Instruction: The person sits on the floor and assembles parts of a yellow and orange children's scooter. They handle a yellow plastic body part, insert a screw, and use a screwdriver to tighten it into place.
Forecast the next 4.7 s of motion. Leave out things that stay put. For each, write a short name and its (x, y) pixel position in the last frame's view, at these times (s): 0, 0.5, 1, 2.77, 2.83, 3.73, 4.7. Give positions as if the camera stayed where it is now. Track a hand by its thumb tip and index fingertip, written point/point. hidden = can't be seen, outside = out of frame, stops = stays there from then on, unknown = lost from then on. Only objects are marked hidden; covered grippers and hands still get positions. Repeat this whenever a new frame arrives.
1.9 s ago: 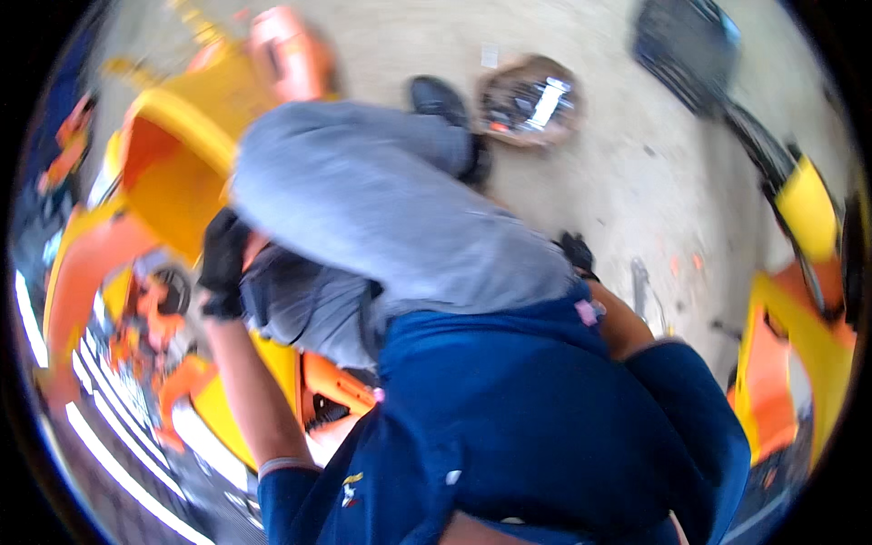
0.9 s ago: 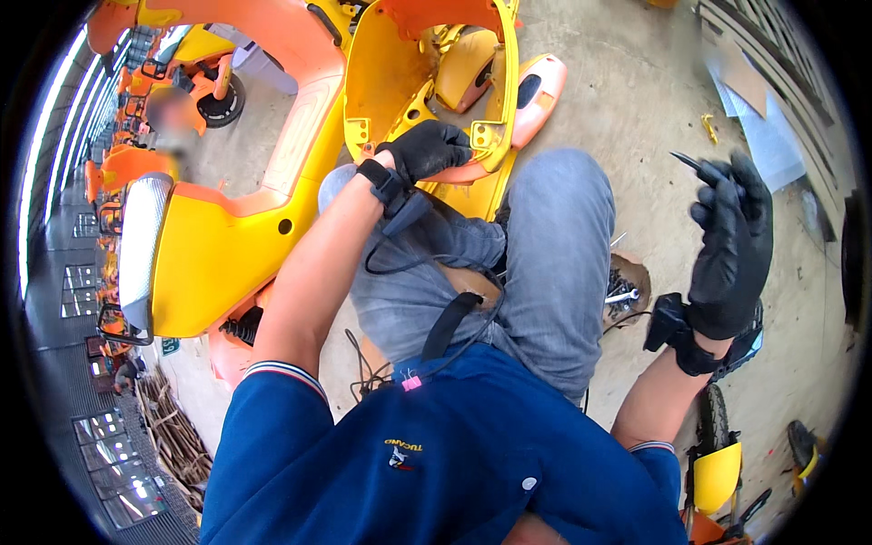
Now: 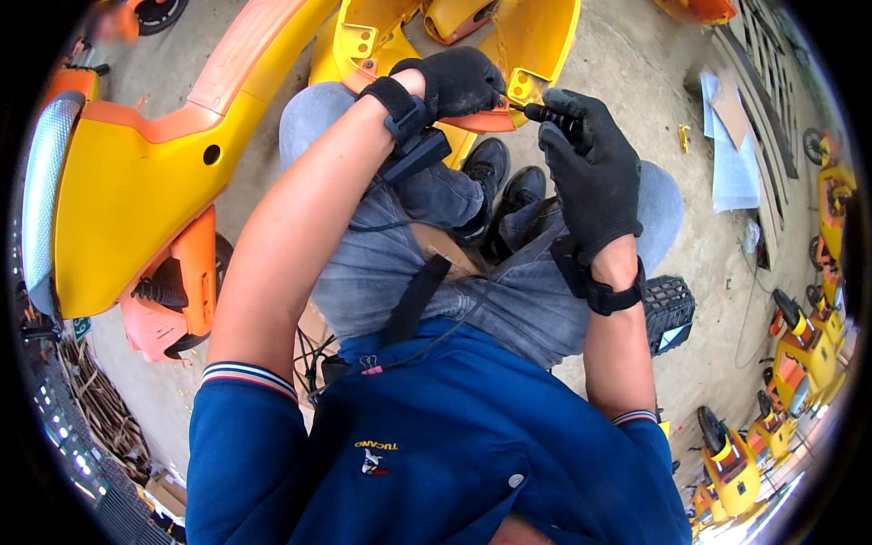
yellow plastic scooter body shell with orange trim: (456, 41) (459, 43) (461, 44) (462, 41) (461, 38) (467, 10) (483, 6)
metal socket screwdriver: (542, 114) (532, 113) (525, 114) (521, 115) (520, 113) (596, 290) (596, 290)
left hand: (485, 102)/(488, 94) (498, 102)/(499, 99) (500, 102)/(497, 97) (486, 103)/(497, 100) (486, 104)/(497, 101) (464, 109)/(471, 100) (472, 100)/(463, 105)
right hand: (548, 133)/(549, 104) (542, 135)/(543, 101) (536, 132)/(541, 101) (537, 133)/(545, 110) (535, 130)/(543, 107) (611, 264)/(607, 264) (571, 236)/(570, 226)

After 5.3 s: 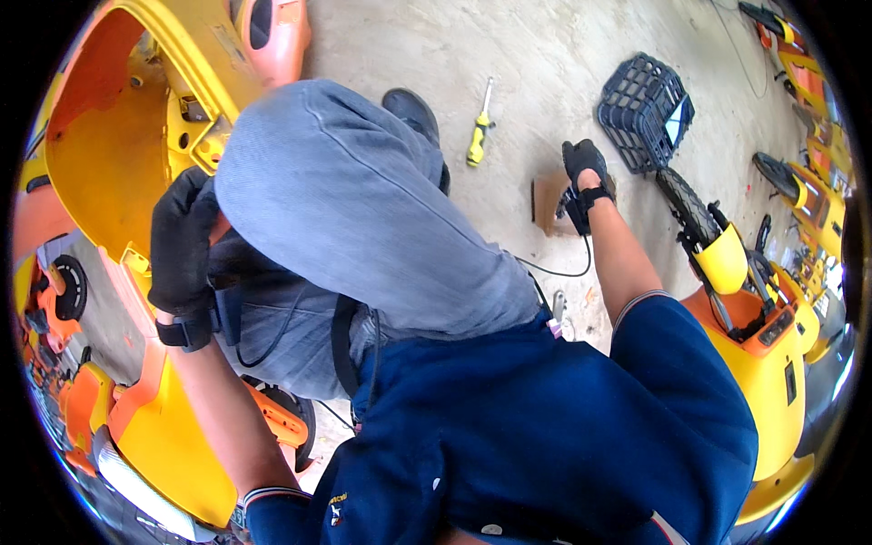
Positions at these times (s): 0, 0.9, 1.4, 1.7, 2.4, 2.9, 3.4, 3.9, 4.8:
yellow plastic scooter body shell with orange trim: (136, 129) (139, 130) (134, 151) (133, 174) (161, 176) (146, 144) (141, 150) (153, 158) (155, 154)
metal socket screwdriver: (512, 210) (512, 210) (531, 193) (523, 203) (453, 246) (141, 446) (115, 442) (135, 391) (140, 376)
brown paper bag of screws and tools: (561, 204) (534, 143) (534, 143) (534, 143) (534, 143) (534, 143) hidden hidden hidden
left hand: (216, 190)/(217, 200) (222, 200)/(219, 190) (216, 192)/(220, 190) (211, 191)/(214, 178) (247, 191)/(228, 162) (253, 170)/(236, 152) (251, 175)/(212, 151) (248, 170)/(214, 148) (249, 166)/(219, 145)
right hand: (562, 148)/(577, 151) (533, 160)/(532, 164) (527, 197)/(534, 202) (524, 205)/(532, 214) (544, 212)/(546, 214) (524, 89)/(512, 70) (243, 187)/(227, 147) (260, 195)/(225, 173) (226, 226)/(200, 210)

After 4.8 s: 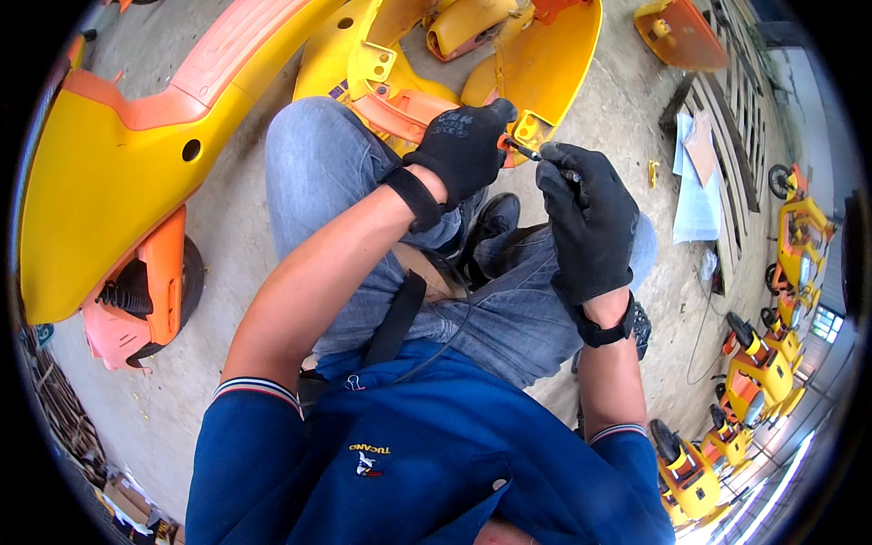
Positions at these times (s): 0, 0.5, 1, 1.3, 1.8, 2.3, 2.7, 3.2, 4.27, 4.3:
left hand: (501, 152)/(507, 121) (504, 149)/(506, 125) (498, 150)/(504, 127) (499, 151)/(505, 127) (503, 151)/(504, 126) (499, 152)/(502, 128) (498, 152)/(499, 130) (493, 159)/(491, 139) (506, 162)/(502, 145) (506, 162)/(502, 145)
right hand: (546, 183)/(551, 159) (543, 181)/(550, 155) (556, 188)/(560, 166) (561, 192)/(568, 174) (569, 194)/(569, 167) (576, 196)/(565, 163) (578, 188)/(578, 171) (572, 191)/(563, 162) (573, 193)/(571, 165) (574, 193)/(572, 167)

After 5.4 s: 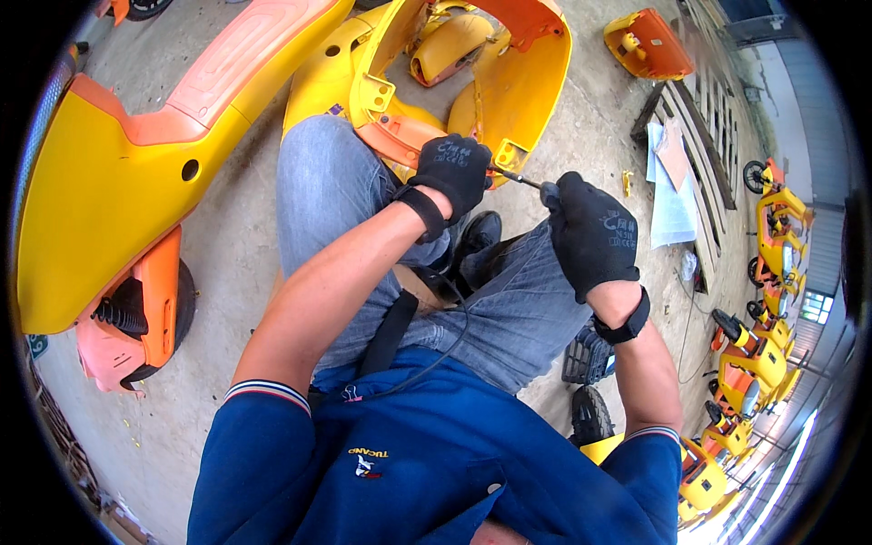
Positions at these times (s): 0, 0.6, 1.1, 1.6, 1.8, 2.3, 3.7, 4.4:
right hand: (556, 208)/(563, 201) (557, 203)/(553, 187) (552, 209)/(545, 183) (550, 209)/(542, 190) (545, 211)/(543, 196) (537, 210)/(537, 199) (541, 206)/(550, 207) (528, 202)/(529, 181)

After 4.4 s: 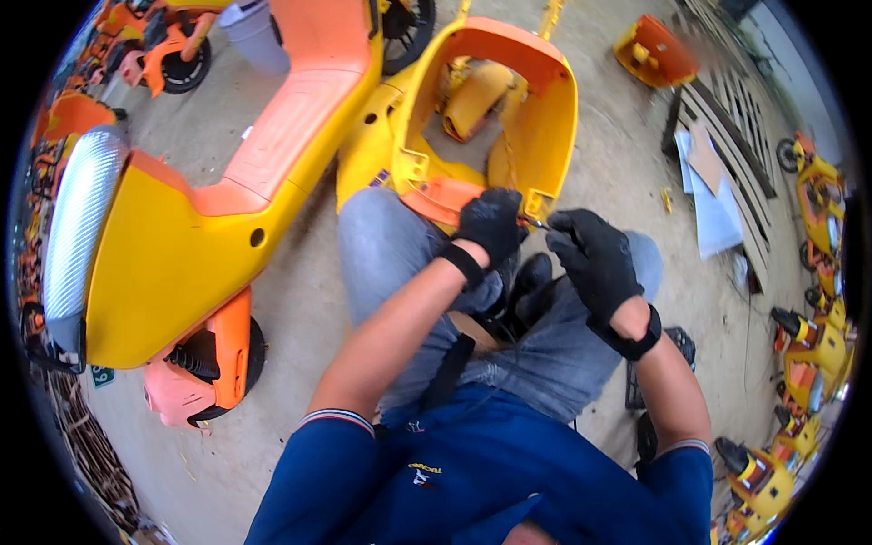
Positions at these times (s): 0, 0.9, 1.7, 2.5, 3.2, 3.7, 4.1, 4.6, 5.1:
yellow plastic scooter body shell with orange trim: (486, 125) (489, 136) (546, 124) (543, 164) (517, 176) (540, 183) (545, 192) stops
metal socket screwdriver: (545, 226) (582, 220) (596, 221) (573, 254) (566, 277) (588, 270) (568, 287) (555, 281) (549, 281)
left hand: (522, 227)/(517, 206) (416, 146)/(397, 117) (491, 210)/(487, 150) (505, 250)/(497, 213) (465, 270)/(470, 241) (505, 275)/(512, 239) (515, 282)/(525, 246) stops
right hand: (559, 243)/(559, 224) (607, 232)/(602, 218) (612, 229)/(606, 220) (591, 269)/(587, 252) (581, 293)/(578, 276) (608, 286)/(604, 269) (586, 302)/(582, 287) (576, 302)/(572, 285) (561, 311)/(559, 286)

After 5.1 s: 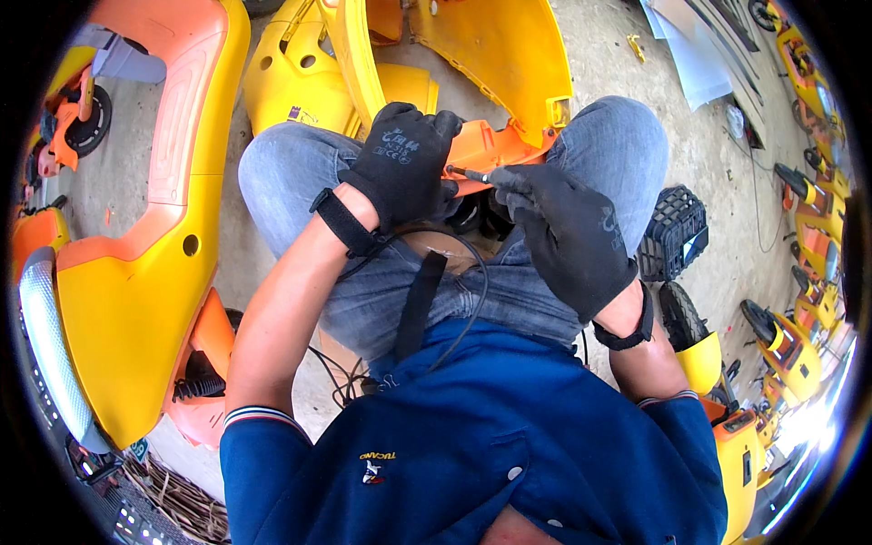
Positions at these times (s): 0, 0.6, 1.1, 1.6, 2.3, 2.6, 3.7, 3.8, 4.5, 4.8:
right hand: (517, 215)/(504, 182) (528, 207)/(524, 176) (535, 206)/(529, 179) (537, 202)/(528, 167) (532, 207)/(531, 171) (549, 211)/(538, 181) (528, 190)/(533, 177) (522, 191)/(531, 179) (536, 218)/(519, 190) (524, 207)/(524, 188)

